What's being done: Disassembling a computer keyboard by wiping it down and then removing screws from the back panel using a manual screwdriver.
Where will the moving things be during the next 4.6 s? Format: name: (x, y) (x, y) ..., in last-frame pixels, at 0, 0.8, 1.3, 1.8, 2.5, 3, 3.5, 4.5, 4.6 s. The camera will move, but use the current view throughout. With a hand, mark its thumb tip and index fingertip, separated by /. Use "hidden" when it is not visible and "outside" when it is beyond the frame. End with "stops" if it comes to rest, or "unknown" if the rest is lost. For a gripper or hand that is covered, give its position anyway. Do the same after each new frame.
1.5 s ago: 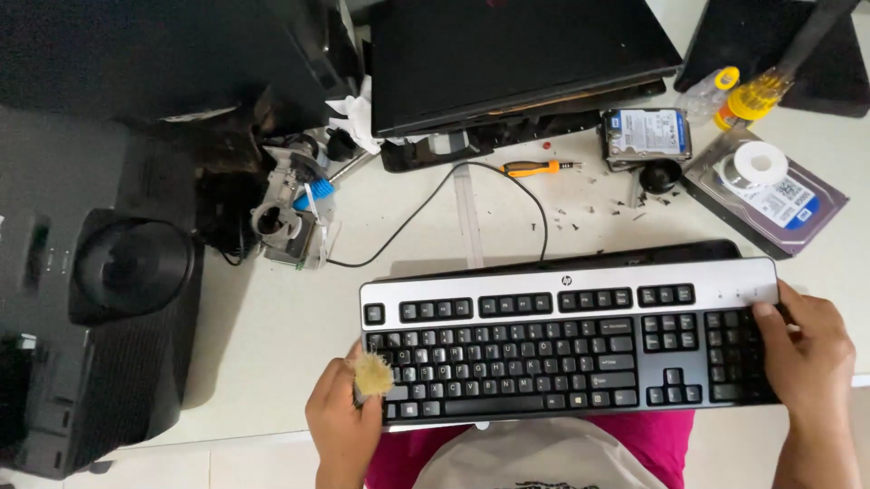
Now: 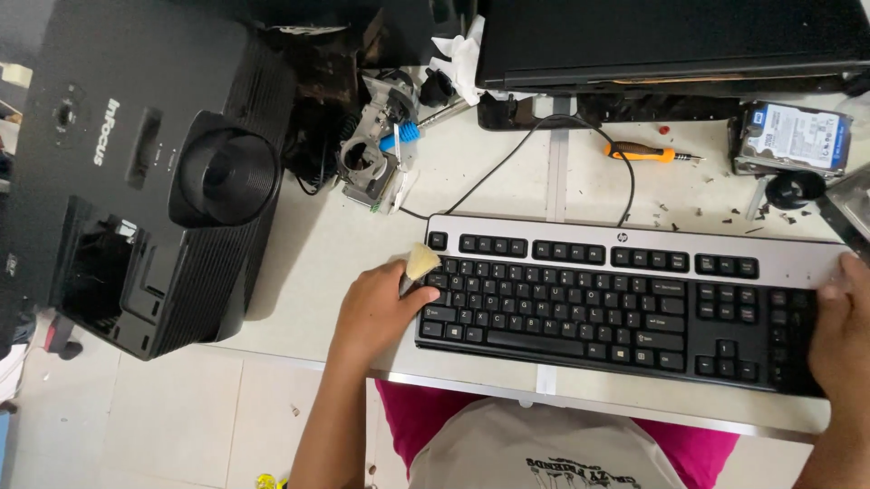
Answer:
orange-handled paintbrush: (411, 277) (487, 179) stops
left hand: (436, 286)/(406, 279) (532, 241)/(520, 217) (491, 266)/(475, 208) (492, 277)/(472, 216) (498, 323)/(470, 246) (511, 342)/(493, 263) (603, 384)/(600, 268) (489, 297)/(470, 227) (494, 300)/(471, 228)

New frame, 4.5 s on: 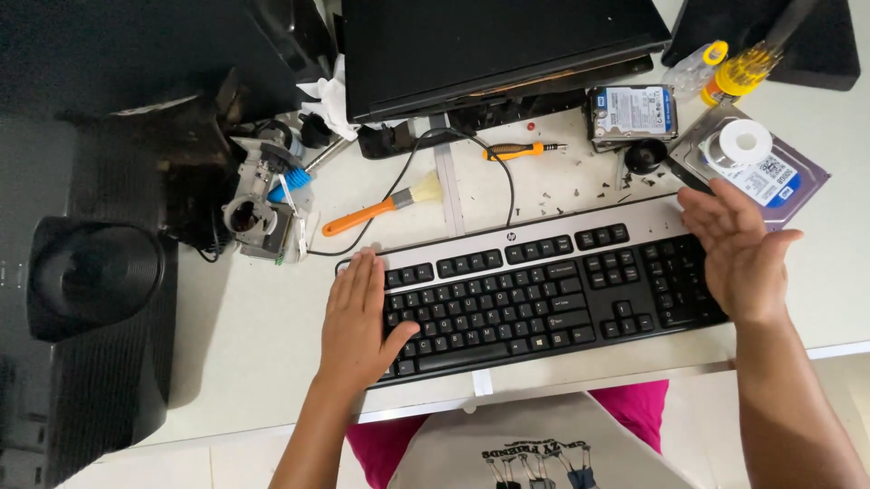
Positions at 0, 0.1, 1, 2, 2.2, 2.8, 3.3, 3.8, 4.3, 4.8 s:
black and silver HP keyboard: (530, 292) (532, 291) (529, 288) (553, 307) (557, 282) (530, 281) (495, 287) (542, 291) (536, 321) (528, 315)
left hand: (416, 320)/(381, 258) (422, 322)/(382, 258) (343, 278)/(330, 260) (316, 365)/(320, 336) (297, 332)/(330, 300) (273, 301)/(304, 294) (237, 309)/(277, 292) (246, 348)/(294, 319) (333, 403)/(335, 367) (332, 401)/(352, 370)
right hand: (798, 235)/(713, 186) (798, 220)/(710, 184) (697, 209)/(701, 213) (780, 291)/(766, 261) (816, 273)/(737, 240) (802, 257)/(750, 216) (706, 296)/(687, 238) (714, 283)/(712, 270) (717, 285)/(701, 257) (712, 273)/(691, 252)

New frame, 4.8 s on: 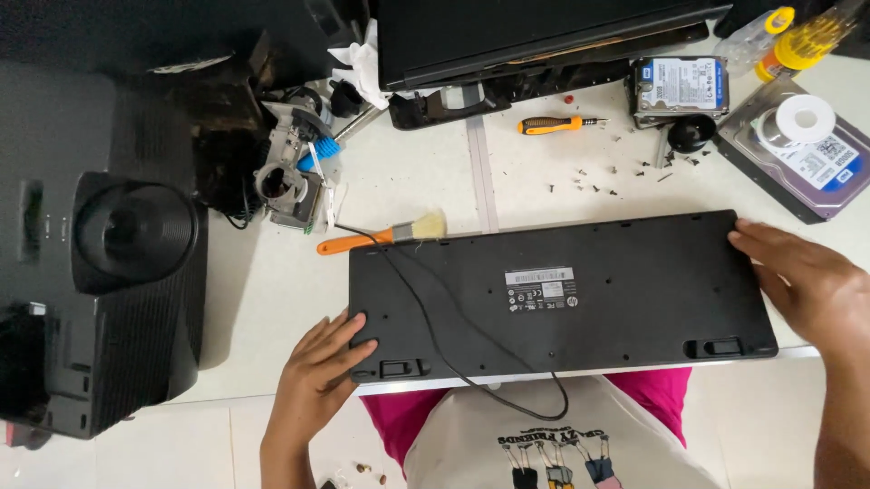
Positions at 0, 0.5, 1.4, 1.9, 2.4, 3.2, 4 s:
orange and black screwdriver: (557, 124) (557, 124) (557, 124) (557, 124) (557, 124) (551, 120) (649, 127)
left hand: (353, 371)/(374, 342) (434, 339)/(426, 291) (388, 225)/(359, 222) (396, 228)/(366, 231) (395, 226)/(366, 228) (396, 226)/(370, 230) (570, 200)/(561, 187)
right hand: (758, 262)/(737, 237) (659, 248)/(666, 211) (620, 203)/(636, 211) (694, 417)/(682, 383) unknown

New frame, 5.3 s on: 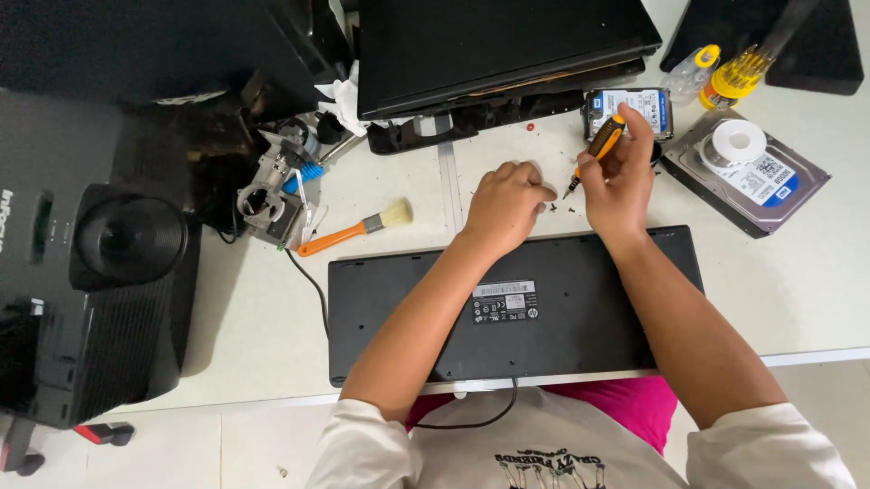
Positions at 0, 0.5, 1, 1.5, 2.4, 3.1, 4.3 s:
orange and black screwdriver: (597, 149) (612, 148) (608, 145) (575, 170) (568, 183) (571, 174) (718, 221)
small black screw: hidden (565, 200) (564, 193) (528, 208) (523, 215) (529, 217) (646, 236)
left hand: (540, 206)/(547, 202) (555, 199)/(561, 198) (555, 198)/(558, 198) (524, 218)/(525, 204) (523, 222)/(526, 207) (521, 223)/(528, 191) (557, 244)/(527, 248)
right hand: (591, 158)/(625, 110) (603, 155)/(641, 113) (602, 151)/(641, 108) (569, 181)/(617, 133) (560, 198)/(605, 150) (565, 180)/(607, 127) (698, 240)/(768, 207)

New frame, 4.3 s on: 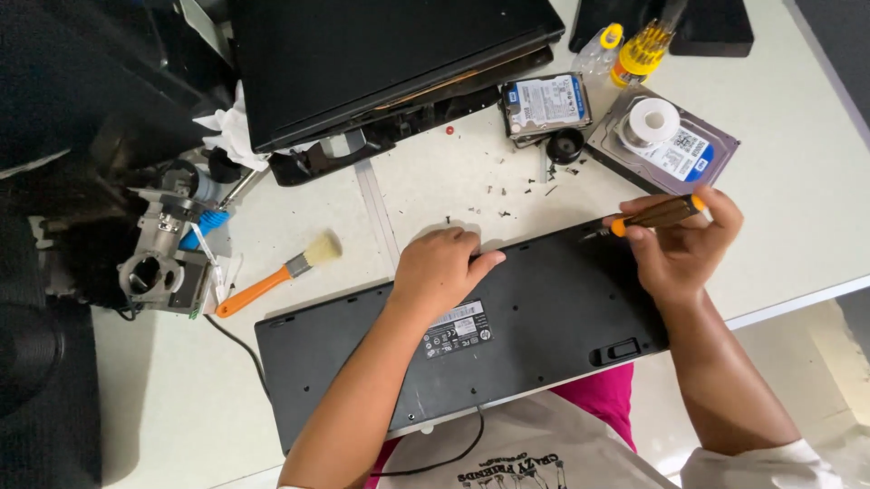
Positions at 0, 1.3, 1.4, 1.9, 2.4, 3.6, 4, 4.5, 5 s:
black and silver HP keyboard: (465, 334) (449, 331) stops
orange and black screwdriver: (652, 216) (672, 274) (671, 277) (668, 281) (668, 284) (661, 274) (661, 272) (645, 286) (641, 296)
small black screw: (585, 238) (606, 286) (606, 285) (603, 286) (603, 286) (601, 285) (601, 284) (595, 290) (591, 289)
right hand: (636, 234)/(699, 196) (660, 274)/(714, 263) (657, 277)/(711, 265) (653, 282)/(706, 273) (653, 283)/(707, 275) (630, 277)/(698, 267) (624, 283)/(703, 263) (663, 292)/(672, 274) (672, 316)/(658, 278)

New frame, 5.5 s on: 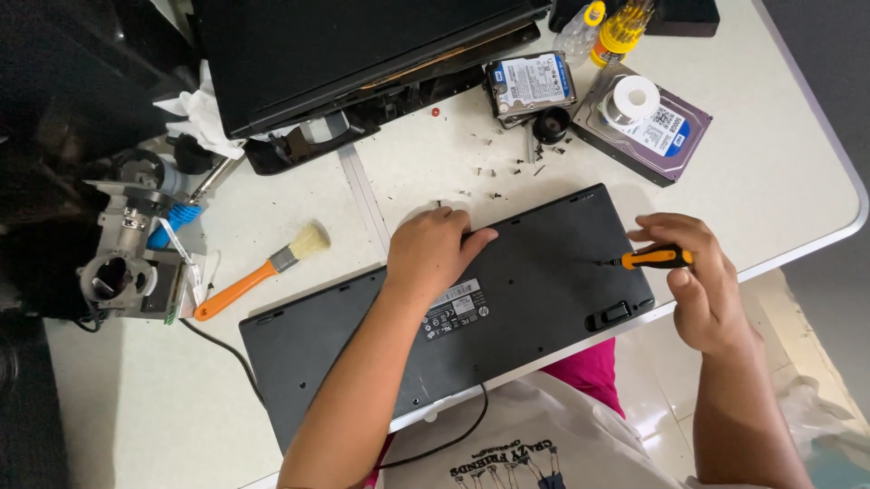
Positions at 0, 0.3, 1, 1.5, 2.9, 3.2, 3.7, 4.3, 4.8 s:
black and silver HP keyboard: (446, 319) (449, 317) (450, 316) (448, 320) (429, 284) (430, 284) (434, 286) (444, 310) (444, 312)
orange and black screwdriver: (651, 258) (640, 253) (639, 242) (630, 259) (605, 207) (598, 218) (620, 217) (545, 158) (543, 161)
small black screw: (598, 262) (599, 263) (602, 259) (602, 262) (581, 217) (581, 219) (583, 227) hidden hidden
left hand: (491, 230)/(458, 240) (492, 231)/(459, 238) (491, 231)/(460, 239) (492, 231)/(458, 243) (467, 194)/(438, 202) (468, 194)/(439, 203) (473, 199)/(441, 203) (493, 235)/(463, 233) (492, 232)/(463, 232)
right hand: (679, 268)/(651, 231) (654, 244)/(646, 228) (651, 252)/(644, 212) (630, 261)/(620, 238) (600, 224)/(599, 204) (602, 230)/(597, 220) (607, 230)/(611, 205) (546, 151)/(562, 130) (545, 153)/(559, 131)

